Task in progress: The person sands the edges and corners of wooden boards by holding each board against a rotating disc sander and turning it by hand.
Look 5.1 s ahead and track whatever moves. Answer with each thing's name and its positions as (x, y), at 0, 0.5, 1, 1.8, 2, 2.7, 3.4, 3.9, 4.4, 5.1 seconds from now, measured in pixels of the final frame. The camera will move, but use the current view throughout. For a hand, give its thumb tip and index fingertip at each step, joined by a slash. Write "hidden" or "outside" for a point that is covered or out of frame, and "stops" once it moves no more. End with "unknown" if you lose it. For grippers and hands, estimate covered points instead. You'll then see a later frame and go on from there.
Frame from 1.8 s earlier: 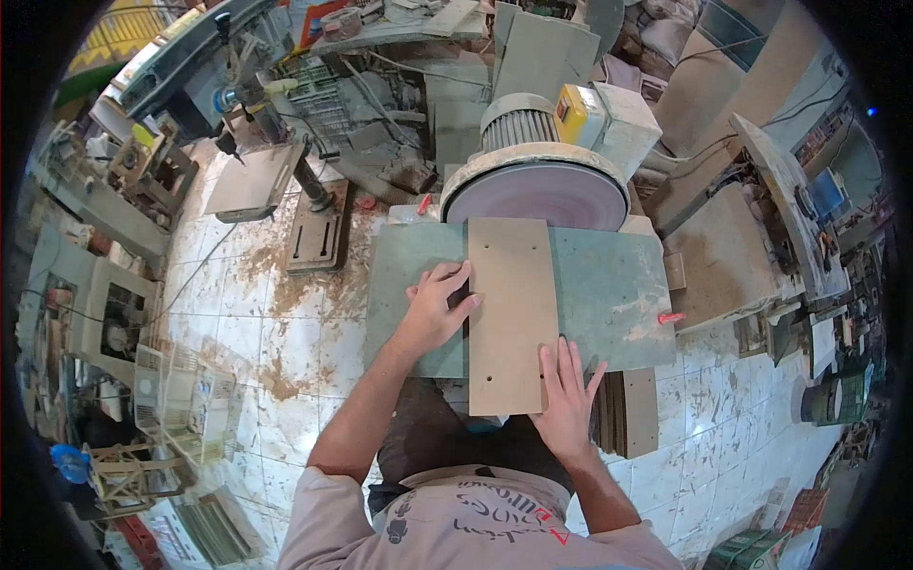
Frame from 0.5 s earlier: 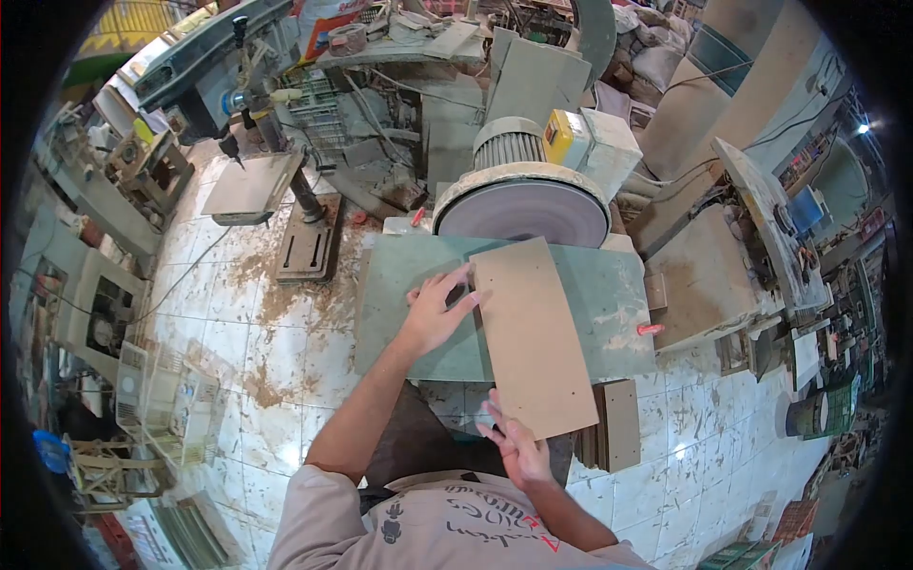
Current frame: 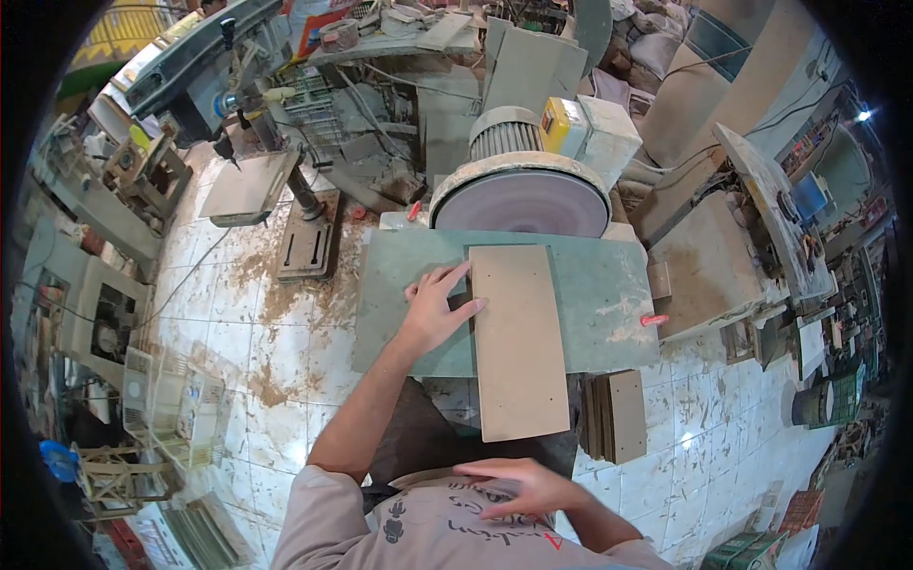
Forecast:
rectangular tan wooden board with drilled holes: (518, 341) (505, 333) (489, 318) (486, 316) (487, 316) (492, 316) (508, 314) (516, 316) (497, 326) (488, 328)
left hand: (482, 308)/(466, 264) (475, 301)/(459, 262) (460, 286)/(445, 256) (456, 285)/(442, 255) (457, 286)/(442, 254) (466, 290)/(445, 257) (482, 296)/(467, 259) (487, 296)/(472, 258) (473, 313)/(453, 270) (462, 306)/(440, 272)
right hand: (482, 515)/(461, 469) (511, 420)/(540, 367) (495, 407)/(523, 351) (494, 405)/(522, 348) (493, 405)/(523, 347) (502, 400)/(528, 348) unknown

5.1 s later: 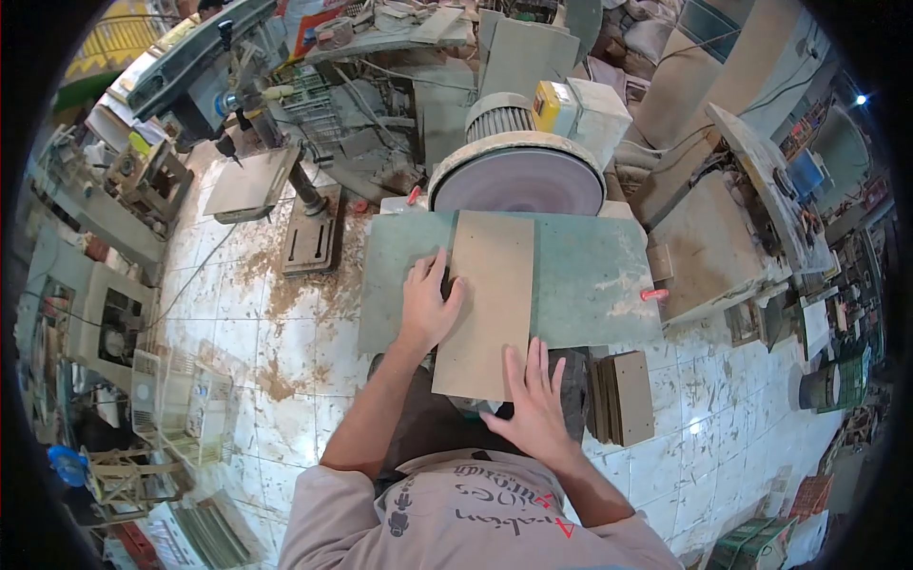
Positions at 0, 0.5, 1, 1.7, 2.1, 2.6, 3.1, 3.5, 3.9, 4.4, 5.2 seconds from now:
rectangular tan wooden board with drilled holes: (488, 304) (484, 303) (483, 305) (484, 296) (482, 292) (483, 292) (485, 287) (492, 287) (501, 288) (510, 287) (529, 288)
left hand: (462, 284)/(439, 251) (455, 281)/(439, 253) (457, 281)/(439, 251) (457, 277)/(438, 245) (455, 277)/(437, 245) (458, 274)/(436, 244) (463, 272)/(441, 242) (471, 271)/(448, 240) (479, 273)/(455, 241) (492, 273)/(468, 242) (509, 276)/(487, 245)
right hand: (498, 410)/(507, 352) (509, 391)/(516, 335) (504, 382)/(510, 331) (504, 372)/(513, 319) (494, 384)/(514, 315) (508, 263)/(521, 242) (511, 258)/(522, 233) (520, 257)/(528, 233) (529, 256)/(537, 232) (538, 256)/(547, 232) (555, 256)/(562, 233)

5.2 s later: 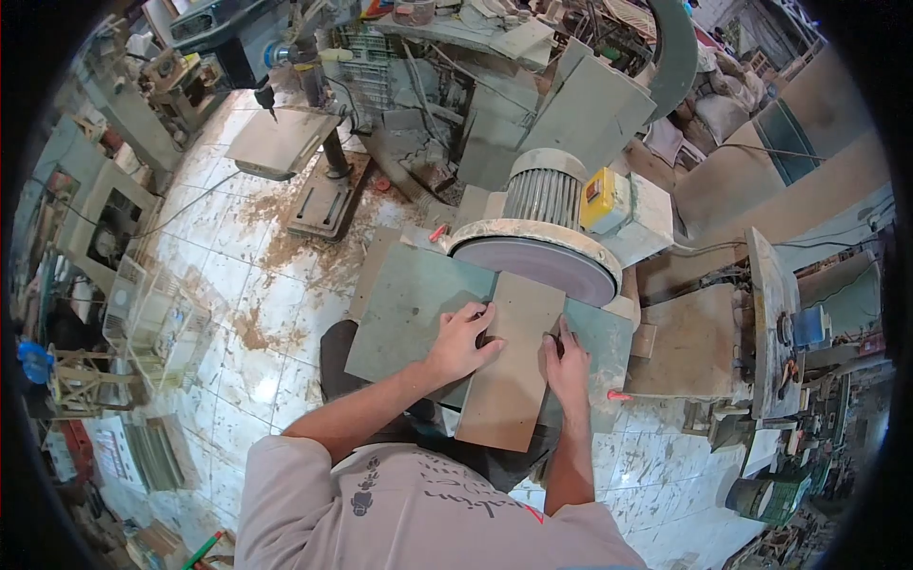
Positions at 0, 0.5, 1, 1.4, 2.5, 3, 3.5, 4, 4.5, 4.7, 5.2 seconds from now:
rectangular tan wooden board with drilled holes: (514, 361) (521, 363) (577, 396) (600, 405) (524, 428) (478, 408) (495, 403) (500, 396) (495, 392) (469, 377) (463, 372)
left hand: (500, 348)/(491, 309) (509, 353)/(502, 314) (535, 424)/(544, 381) (534, 449)/(548, 414) (446, 420)/(470, 410) (432, 414)/(456, 417) (459, 440)/(485, 438) (439, 352)/(460, 319) (438, 342)/(445, 309) (463, 363)/(454, 317) (492, 405)/(472, 338)
right hand: (548, 339)/(562, 317) (553, 339)/(569, 319) (615, 389)/(614, 371) (646, 401)/(654, 355) (571, 462)/(589, 398) (547, 482)/(541, 425) (535, 474)/(530, 453) (525, 462)/(528, 445) (526, 459)/(520, 445) (465, 461)/(450, 454) (501, 376)/(491, 372)

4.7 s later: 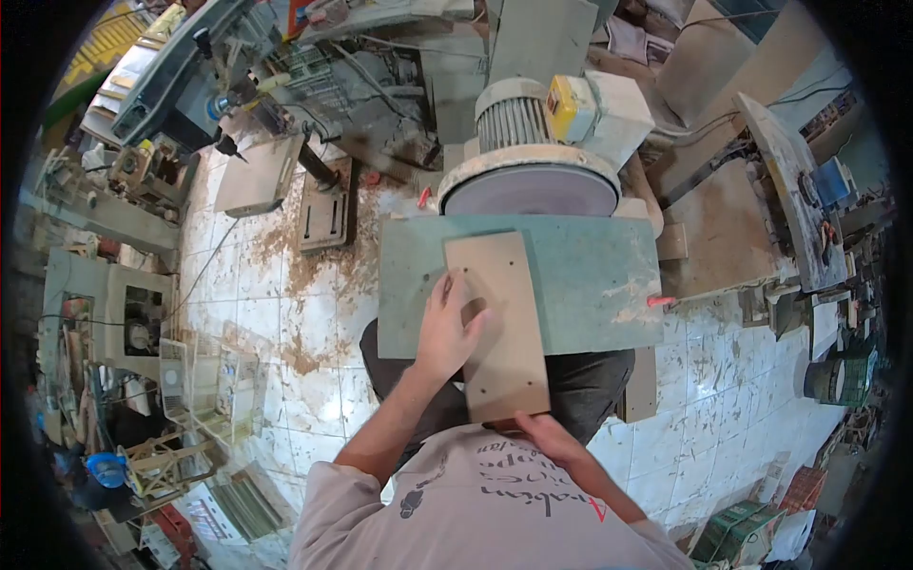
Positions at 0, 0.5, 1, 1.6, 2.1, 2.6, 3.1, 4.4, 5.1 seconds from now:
rectangular tan wooden board with drilled holes: (498, 325) (489, 321) (470, 317) (467, 301) (468, 295) (480, 301) (536, 302) (472, 297) (534, 307)
left hand: (485, 313)/(460, 270) (528, 347)/(485, 285) (413, 342)/(402, 313) (369, 333)/(369, 321) (372, 329)/(373, 321) (386, 347)/(388, 335) (488, 393)/(486, 371) (380, 337)/(379, 328) (497, 379)/(501, 368)
right hand: (521, 411)/(507, 408) (521, 313)/(511, 312) (550, 305)/(559, 291) (558, 297)/(563, 272) (558, 290)/(562, 265) (567, 285)/(568, 263) (587, 247)/(581, 224) (571, 282)/(566, 263) (582, 260)/(582, 244)

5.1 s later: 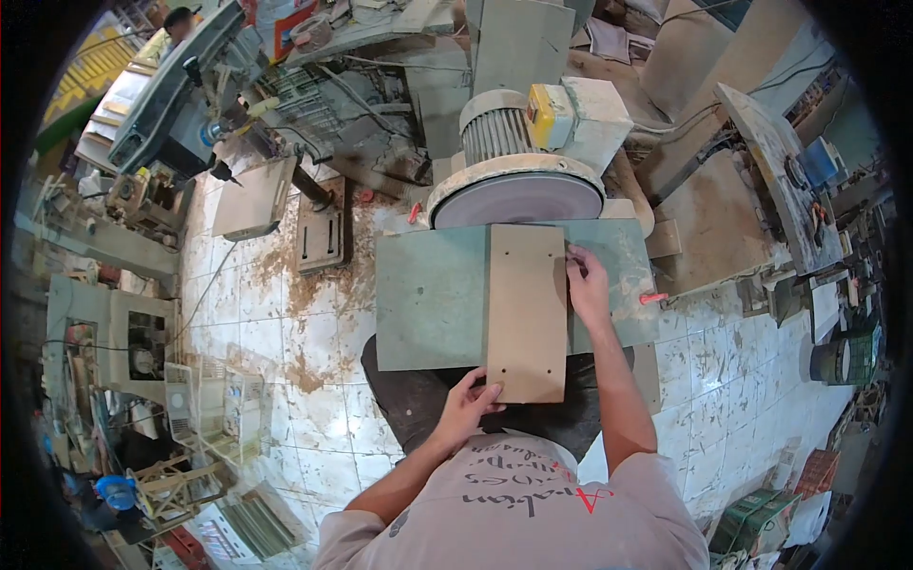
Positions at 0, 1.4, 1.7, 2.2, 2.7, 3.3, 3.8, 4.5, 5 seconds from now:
rectangular tan wooden board with drilled holes: (526, 312) (462, 327) (463, 316) (464, 306) (465, 305) (522, 310) (449, 294) (477, 309) (528, 308)
left hand: (494, 385)/(498, 374) (379, 376)/(377, 362) (378, 361)/(376, 347) (379, 350)/(378, 339) (377, 351)/(375, 337) (475, 396)/(473, 387) (355, 317)/(356, 305) (393, 366)/(393, 356) (496, 401)/(487, 392)
right hand: (571, 263)/(571, 248) (552, 305)/(552, 286) (554, 301)/(554, 278) (552, 297)/(552, 268) (551, 296)/(552, 268) (567, 252)/(566, 230) (550, 295)/(544, 279) (561, 282)/(558, 263) (566, 246)/(566, 230)

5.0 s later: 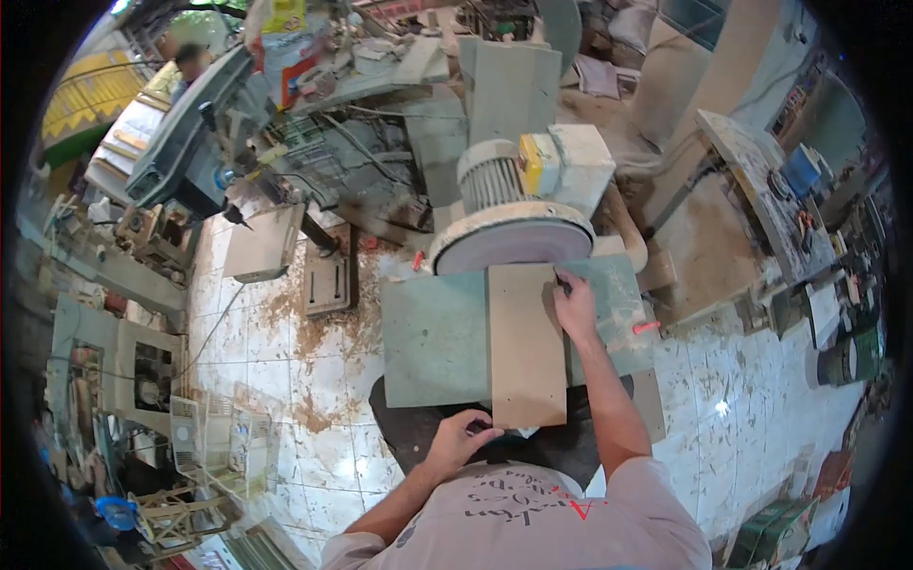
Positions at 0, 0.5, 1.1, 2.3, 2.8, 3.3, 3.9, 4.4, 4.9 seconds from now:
rectangular tan wooden board with drilled holes: (526, 345) (493, 374) (467, 383) (465, 345) (495, 354) (499, 350) (438, 321) (503, 349) (519, 353)
left hand: (499, 432)/(491, 425) (536, 461)/(547, 430) (383, 411)/(397, 387) (384, 389)/(384, 372) (431, 420)/(428, 409) (440, 421)/(436, 412) (352, 328)/(352, 314) (449, 425)/(443, 412) (484, 414)/(495, 410)
right hand: (560, 285)/(559, 270) (455, 403)/(453, 335) (466, 437)/(423, 400) (542, 332)/(547, 308) (558, 307)/(557, 290) (563, 301)/(559, 284) (534, 338)/(527, 325) (563, 298)/(561, 282) (568, 295)/(565, 280)

